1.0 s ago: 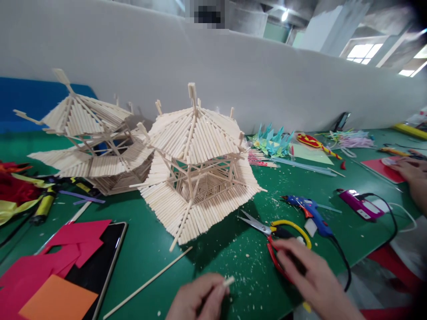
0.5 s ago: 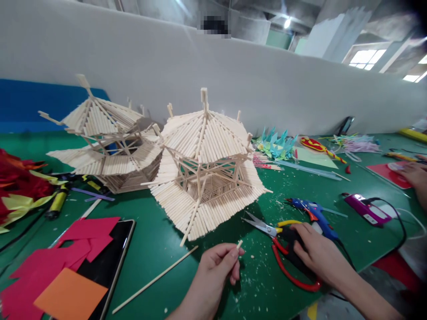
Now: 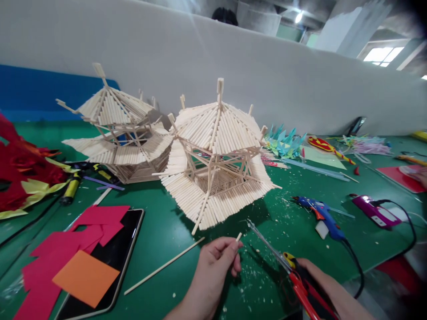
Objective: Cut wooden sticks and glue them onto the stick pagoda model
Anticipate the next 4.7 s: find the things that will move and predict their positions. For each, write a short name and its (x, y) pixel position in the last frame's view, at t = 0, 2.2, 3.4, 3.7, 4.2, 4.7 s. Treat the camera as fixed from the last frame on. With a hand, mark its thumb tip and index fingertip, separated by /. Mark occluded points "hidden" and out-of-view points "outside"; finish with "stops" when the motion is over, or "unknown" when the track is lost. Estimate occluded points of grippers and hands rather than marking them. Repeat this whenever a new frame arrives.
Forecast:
red and yellow handled scissors: (292, 273) hidden (273, 281) stops
short wooden stick piece: (238, 239) (246, 251) (245, 253) stops
left hand: (239, 241)/(244, 248) (238, 261)/(249, 254) (247, 256)/(254, 268) (250, 261)/(253, 271) (252, 256)/(255, 263) (250, 257)/(253, 265)

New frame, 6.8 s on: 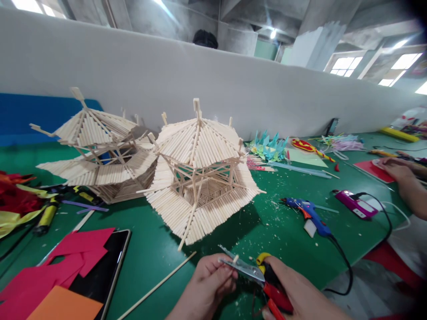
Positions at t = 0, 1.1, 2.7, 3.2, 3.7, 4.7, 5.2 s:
red and yellow handled scissors: (266, 282) (269, 280) (281, 222) stops
short wooden stick piece: (234, 262) (236, 264) hidden hidden (226, 258) hidden hidden

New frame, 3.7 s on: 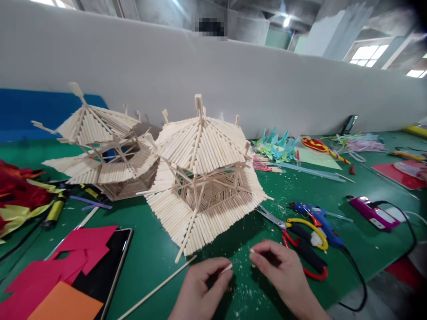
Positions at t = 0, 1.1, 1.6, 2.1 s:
short wooden stick piece: (228, 268) hidden hidden (165, 185)
tiny wooden stick stub: (252, 252) hidden hidden (239, 257)

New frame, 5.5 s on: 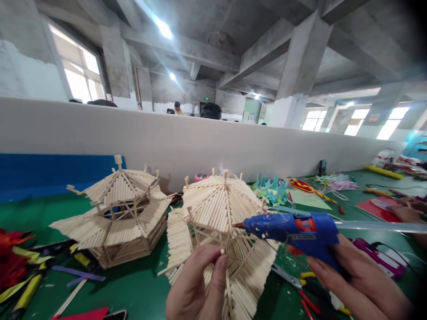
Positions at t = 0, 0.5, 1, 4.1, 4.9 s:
blue hot glue gun: (297, 232) (291, 229) (293, 231) (327, 262) (328, 257)
short wooden stick piece: (222, 252) (223, 249) (222, 248) (230, 246) (237, 211)
left hand: (224, 264)/(225, 253) (224, 262)/(225, 251) (224, 261)/(224, 251) (228, 252)/(235, 246) (238, 213)/(248, 214)
right hand: (311, 270)/(303, 235) (309, 265)/(297, 231) (307, 264)/(297, 233) (329, 255)/(330, 254) (247, 223)/(234, 208)

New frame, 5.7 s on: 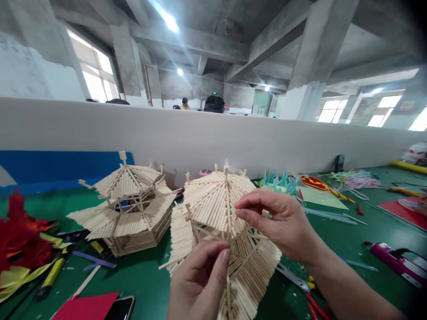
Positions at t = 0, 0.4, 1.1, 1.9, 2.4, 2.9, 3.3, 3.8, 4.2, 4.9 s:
short wooden stick piece: (234, 213) (229, 222) (228, 222) (227, 221) (230, 224) (230, 224) (229, 226) (229, 226) (229, 225) (229, 222)
left hand: (232, 255)/(232, 250) (230, 243)/(227, 237) (233, 240)/(230, 238) (234, 247)/(227, 239) (222, 255)/(224, 244) (220, 247)/(225, 237) (229, 250)/(229, 235) (231, 248)/(232, 236) stops
right hand: (239, 215)/(236, 213) (234, 221)/(229, 220) (233, 223)/(228, 223) (232, 225)/(227, 219) (249, 229)/(242, 215) (235, 225)/(226, 222) stops

